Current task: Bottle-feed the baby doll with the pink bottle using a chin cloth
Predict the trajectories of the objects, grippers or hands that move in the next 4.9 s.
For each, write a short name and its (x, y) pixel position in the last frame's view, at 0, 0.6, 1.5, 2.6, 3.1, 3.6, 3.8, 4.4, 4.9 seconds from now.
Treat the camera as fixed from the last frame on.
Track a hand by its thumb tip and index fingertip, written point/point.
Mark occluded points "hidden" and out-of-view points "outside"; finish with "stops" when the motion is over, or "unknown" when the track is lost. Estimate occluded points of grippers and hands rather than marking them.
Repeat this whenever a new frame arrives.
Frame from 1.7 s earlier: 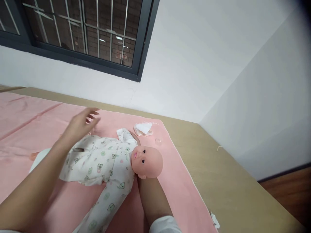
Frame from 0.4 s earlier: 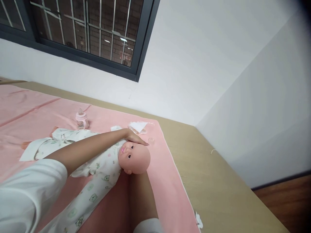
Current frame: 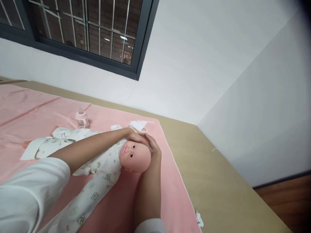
baby doll in white printed pajamas: (95, 160) (98, 159) (92, 150) stops
white chin cloth: (138, 125) (138, 125) (139, 132) (120, 150) (122, 161) (122, 157) (123, 156) (124, 153) (126, 151)
right hand: (145, 132)/(139, 133) (145, 134)/(141, 131) (142, 127)/(145, 125) (148, 131)/(147, 126) (142, 136)/(139, 133) stops

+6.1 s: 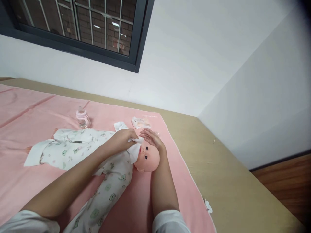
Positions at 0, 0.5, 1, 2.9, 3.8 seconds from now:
white chin cloth: (134, 150) (132, 159) (131, 160) hidden (133, 147)
left hand: (135, 141)/(136, 144) (131, 151)/(129, 154) (132, 151)/(129, 152) unknown

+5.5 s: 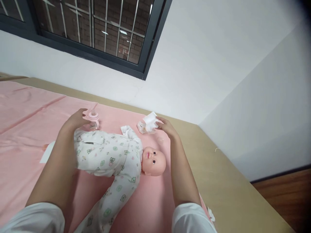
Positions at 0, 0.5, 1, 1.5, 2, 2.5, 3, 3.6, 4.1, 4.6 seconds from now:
pink baby bottle: (93, 120) (93, 121) (94, 121) (94, 120) (96, 118) (129, 133) (136, 142) (140, 136) (165, 128) (165, 137)
clear bottle cap: (160, 140) (160, 140) (161, 141) (161, 141) (163, 140) (168, 127) (152, 137) (148, 128) (172, 123) (170, 133)
left hand: (92, 122)/(86, 109) (94, 124)/(92, 113) unknown
right hand: (156, 123)/(155, 117) (156, 128)/(155, 124) unknown

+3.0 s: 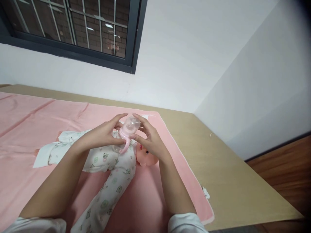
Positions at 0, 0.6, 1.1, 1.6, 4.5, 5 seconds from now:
pink baby bottle: (125, 135) (128, 129) (156, 119) (159, 128) stops
clear bottle cap: (132, 124) (131, 118) (160, 112) (163, 123) stops
left hand: (127, 140)/(129, 114) (128, 135)/(128, 110) (133, 135)/(130, 112) (121, 201)/(146, 181) unknown
right hand: (132, 134)/(133, 113) (123, 141)/(133, 112) (149, 123)/(158, 113) (158, 130)/(161, 126) (163, 137)/(165, 132) (158, 132)/(164, 127)

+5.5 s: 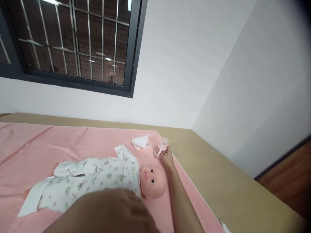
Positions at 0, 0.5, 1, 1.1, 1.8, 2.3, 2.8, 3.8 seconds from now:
pink baby bottle: (161, 148) (151, 142) (132, 150) (133, 149) (128, 152) (102, 142) (84, 148) (84, 154)
clear bottle cap: (165, 142) (156, 133) (133, 142) (134, 142) (147, 146) (167, 147) (160, 155) (161, 156)
left hand: outside/(161, 224) (135, 153)/(133, 137) (132, 159)/(134, 140) (132, 158)/(134, 141) (126, 158)/(134, 142) (104, 145)/(104, 132) (85, 148)/(83, 138) (100, 135)/(91, 125)
right hand: (158, 150)/(163, 145) (146, 148)/(154, 133) (130, 162)/(134, 137) (130, 163)/(135, 136) (143, 151)/(151, 132) (163, 147)/(169, 141) (160, 151)/(165, 148) (165, 150)/(165, 148)

